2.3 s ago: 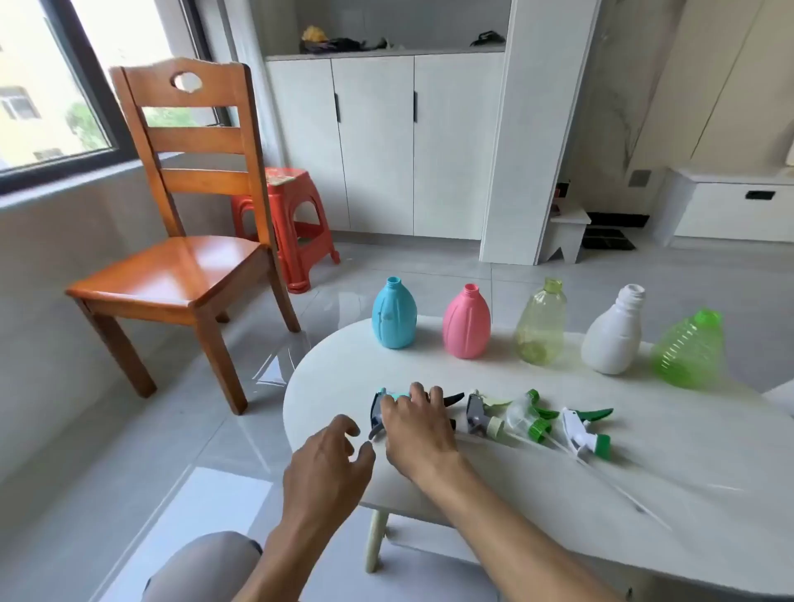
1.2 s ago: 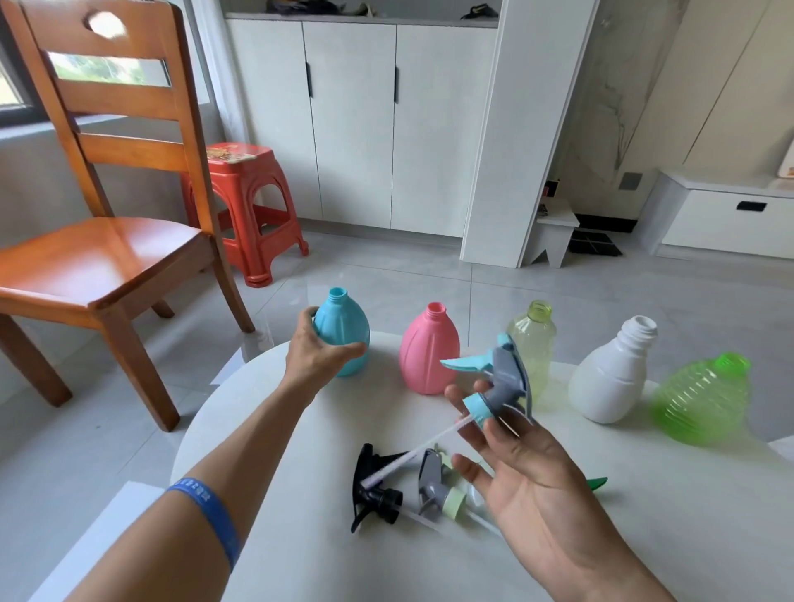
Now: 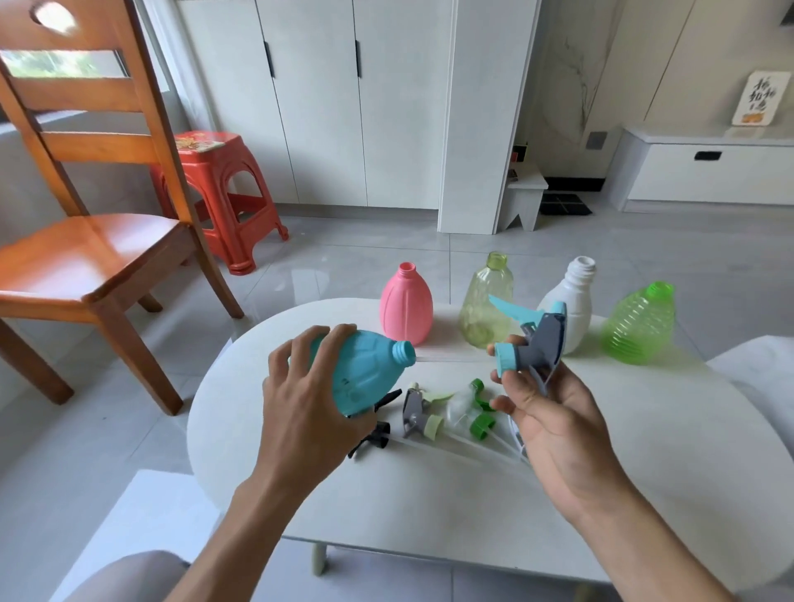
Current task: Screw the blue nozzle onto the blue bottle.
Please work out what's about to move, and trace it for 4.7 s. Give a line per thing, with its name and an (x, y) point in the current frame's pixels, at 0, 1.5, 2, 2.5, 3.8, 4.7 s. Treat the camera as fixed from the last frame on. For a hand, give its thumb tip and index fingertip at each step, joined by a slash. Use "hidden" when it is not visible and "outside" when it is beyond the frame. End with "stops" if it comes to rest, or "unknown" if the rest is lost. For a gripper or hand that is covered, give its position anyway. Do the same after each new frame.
blue bottle: (362, 370) (402, 391) (405, 391) (407, 404) (403, 401) (411, 394)
blue and gray spray nozzle: (537, 343) (491, 373) (491, 373) (482, 396) (489, 411) (502, 394)
left hand: (371, 414)/(353, 332) (402, 440)/(398, 353) (405, 438)/(405, 349) (400, 450)/(411, 358) (398, 447)/(409, 358) (411, 441)/(415, 350)
right hand: (502, 380)/(503, 347) (444, 405)/(470, 338) (488, 404)/(479, 365) (505, 404)/(469, 378) (460, 419)/(466, 383) (461, 406)/(465, 401)

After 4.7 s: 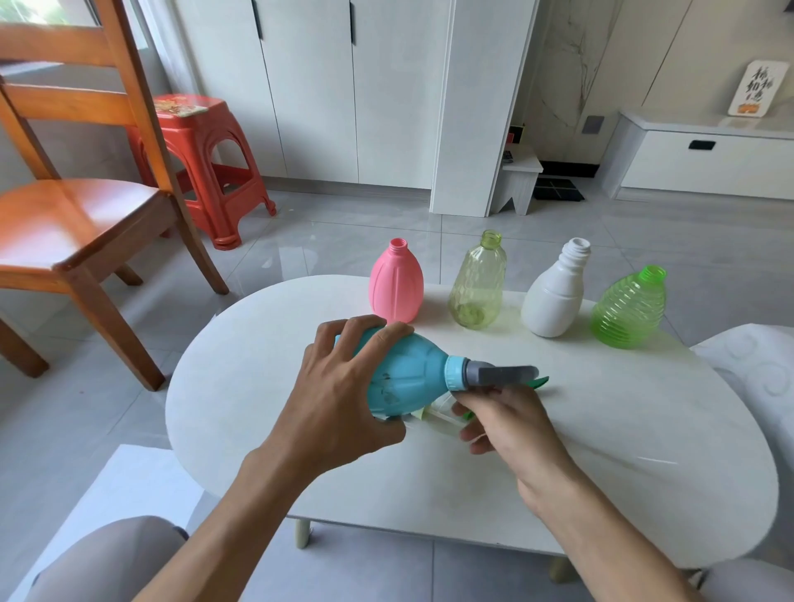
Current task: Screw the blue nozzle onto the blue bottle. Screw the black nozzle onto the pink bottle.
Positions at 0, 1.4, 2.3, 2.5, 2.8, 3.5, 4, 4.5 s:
blue bottle: (399, 372) (398, 393) (397, 392) (395, 392) (309, 284) (293, 279) stops
blue and gray spray nozzle: (491, 375) (482, 389) (479, 388) (475, 383) (349, 214) (280, 219) stops
black spray nozzle: hidden hidden hidden hidden (354, 396) (354, 396) (349, 388) (519, 308)
left hand: (398, 419)/(405, 328) (398, 438)/(404, 348) (400, 436)/(402, 346) (395, 442)/(402, 341) (334, 330)/(286, 252) (326, 309)/(273, 276) (298, 356)/(303, 344) (420, 297)/(373, 253)
right hand: (450, 385)/(454, 381) (455, 391)/(458, 367) (442, 406)/(444, 375) (439, 398)/(444, 361) (456, 372)/(467, 336) (417, 420)/(416, 400) (357, 403)/(352, 394) (505, 326)/(517, 290)

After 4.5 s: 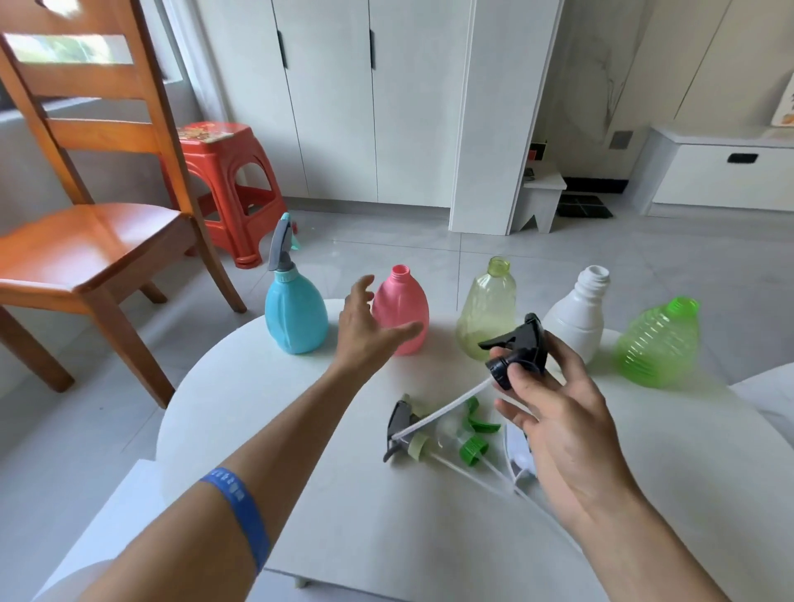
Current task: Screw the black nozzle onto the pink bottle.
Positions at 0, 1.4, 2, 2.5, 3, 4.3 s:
pink bottle: (401, 309) (354, 362) (383, 376) (393, 399) (394, 404) (379, 402)
black spray nozzle: (521, 350) (565, 327) (549, 329) (480, 374) (481, 374) (456, 408)
left hand: (422, 327)/(375, 280) (364, 409)/(329, 329) (396, 417)/(374, 332) (405, 445)/(397, 355) (406, 450)/(402, 360) (384, 449)/(390, 361)
right hand: (508, 367)/(523, 327) (539, 352)/(546, 324) (516, 367)/(518, 336) (468, 406)/(465, 372) (459, 397)/(494, 331) (462, 415)/(464, 392)

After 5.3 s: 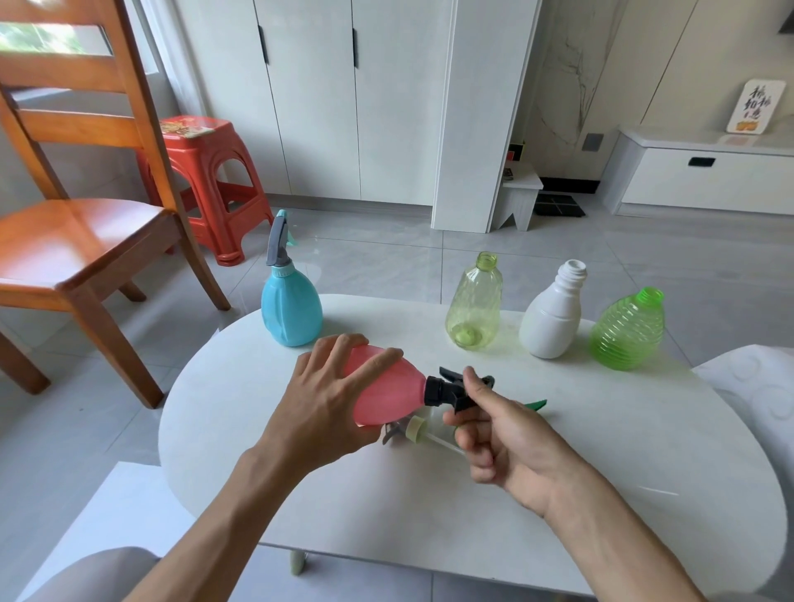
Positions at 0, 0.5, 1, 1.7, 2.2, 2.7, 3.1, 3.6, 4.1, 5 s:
pink bottle: (382, 387) (384, 387) (405, 440) (439, 446) (437, 437) (435, 408) (437, 442) (439, 437) (428, 407) (374, 313)
black spray nozzle: (455, 390) (462, 406) (469, 366) (471, 333) (469, 332) (487, 331) (473, 338) (475, 334) (464, 318) (372, 249)
left hand: (382, 428)/(391, 352) (390, 426)/(393, 349) (413, 459)/(432, 397) (455, 488)/(455, 398) (457, 479)/(443, 391) (464, 461)/(433, 353) (459, 478)/(453, 391) (466, 472)/(447, 384) (454, 453)/(425, 364) (391, 337)/(353, 287)
right hand: (463, 364)/(442, 423) (456, 383)/(468, 361) (460, 389)/(432, 360) (470, 363)/(440, 347) (461, 357)/(443, 355) (474, 355)/(445, 333) (464, 361)/(437, 352) (465, 364)/(442, 357) (443, 345)/(421, 329) (470, 397)/(466, 385)

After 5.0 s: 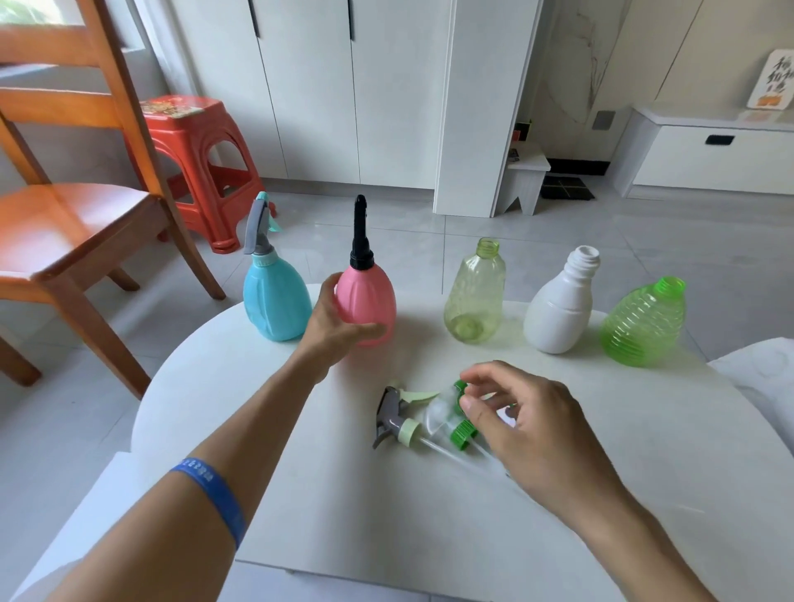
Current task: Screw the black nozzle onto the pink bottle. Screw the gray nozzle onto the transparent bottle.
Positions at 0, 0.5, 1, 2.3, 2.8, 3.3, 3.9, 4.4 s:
transparent yellowish bottle: (475, 294) (475, 294) (475, 294) (387, 366) (399, 370) (409, 376) (407, 392) (404, 391)
gray and pale green spray nozzle: (395, 417) (389, 417) (646, 292) (696, 286) (661, 287) (512, 331) (502, 340) (496, 367)
left hand: (384, 332)/(343, 276) (343, 380)/(327, 339) (486, 322)/(452, 263) (376, 414)/(369, 338) (380, 416)/(377, 341) (405, 419)/(392, 340) (414, 433)/(404, 350) (397, 436)/(393, 351)
right hand: (466, 403)/(462, 389) (400, 439)/(400, 421) (618, 334)/(615, 291) (638, 307)/(729, 259) (605, 311)/(686, 263) (480, 368)/(520, 294) (461, 379)/(486, 311) (473, 361)/(482, 353)

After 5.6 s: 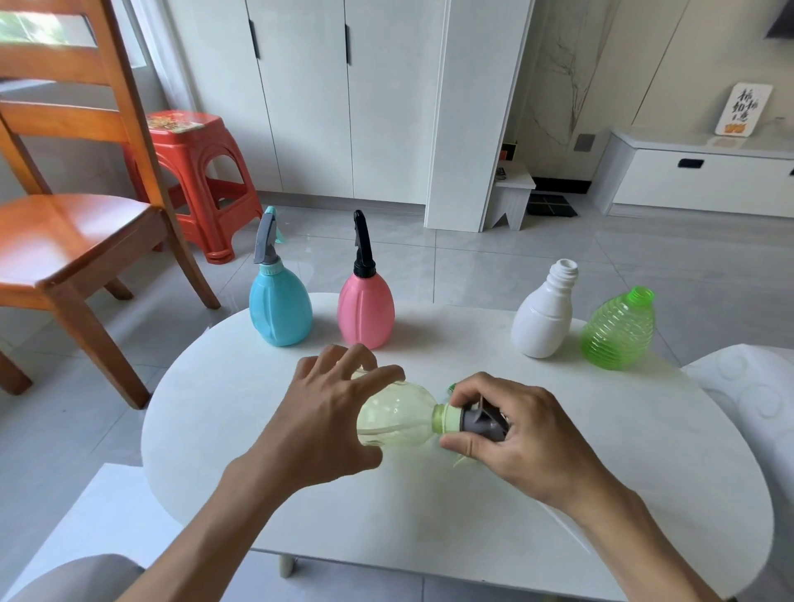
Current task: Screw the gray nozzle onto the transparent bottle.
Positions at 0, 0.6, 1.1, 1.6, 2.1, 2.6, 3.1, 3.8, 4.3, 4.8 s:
transparent yellowish bottle: (393, 413) (395, 403) (397, 406) (402, 405) (404, 405) (410, 488) (433, 455) (435, 459) (449, 444) (457, 468)
gray and pale green spray nozzle: (479, 422) (478, 415) (475, 430) (480, 431) (484, 446) (483, 341) (481, 340) (472, 340) (524, 338) (516, 357)
left hand: (375, 454)/(399, 378) (372, 443)/(391, 370) (369, 443)/(390, 371) (374, 441)/(395, 370) (385, 441)/(398, 368) (434, 482)/(449, 464) (461, 479)/(460, 419) (474, 460)/(457, 422) (491, 484)/(463, 411) (489, 496)/(462, 446)
right hand: (441, 444)/(460, 413) (440, 413)/(453, 378) (440, 411)/(446, 389) (441, 414)/(451, 381) (437, 416)/(450, 389) (471, 375)/(433, 359) (467, 365)/(437, 351) (455, 372)/(440, 366) (496, 353)/(491, 390) (462, 362)/(488, 411)

